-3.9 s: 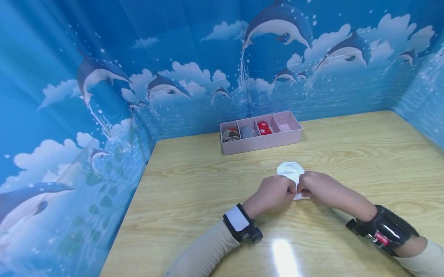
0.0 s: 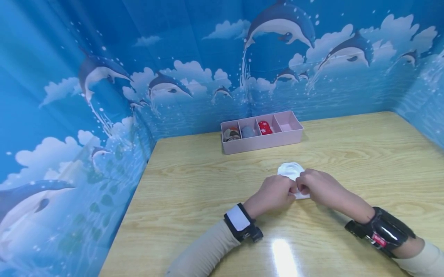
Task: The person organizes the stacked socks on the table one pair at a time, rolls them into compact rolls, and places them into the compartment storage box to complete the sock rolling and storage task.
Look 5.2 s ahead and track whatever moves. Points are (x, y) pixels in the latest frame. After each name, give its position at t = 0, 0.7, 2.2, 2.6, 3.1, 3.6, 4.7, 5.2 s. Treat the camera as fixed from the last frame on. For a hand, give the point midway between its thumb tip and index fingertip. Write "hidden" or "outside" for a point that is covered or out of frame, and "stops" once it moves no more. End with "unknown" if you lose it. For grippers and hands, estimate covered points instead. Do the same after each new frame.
right hand: (306, 190) (303, 197) (307, 193) (304, 196) (306, 197) (307, 197) (303, 200) (303, 199)

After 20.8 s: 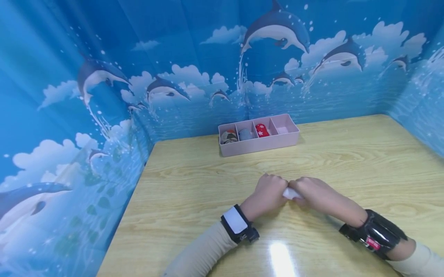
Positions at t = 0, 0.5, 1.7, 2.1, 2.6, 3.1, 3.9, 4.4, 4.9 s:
white pair of socks: (292, 194) (291, 194) (289, 182) (287, 156) (282, 112) (282, 115) (276, 129) stops
left hand: (284, 194) (282, 196) (286, 183) (284, 156) (234, 123) (219, 136) stops
right hand: (292, 196) (290, 196) (291, 185) (286, 156) (285, 117) (283, 119) (280, 131) (279, 130) (283, 132)

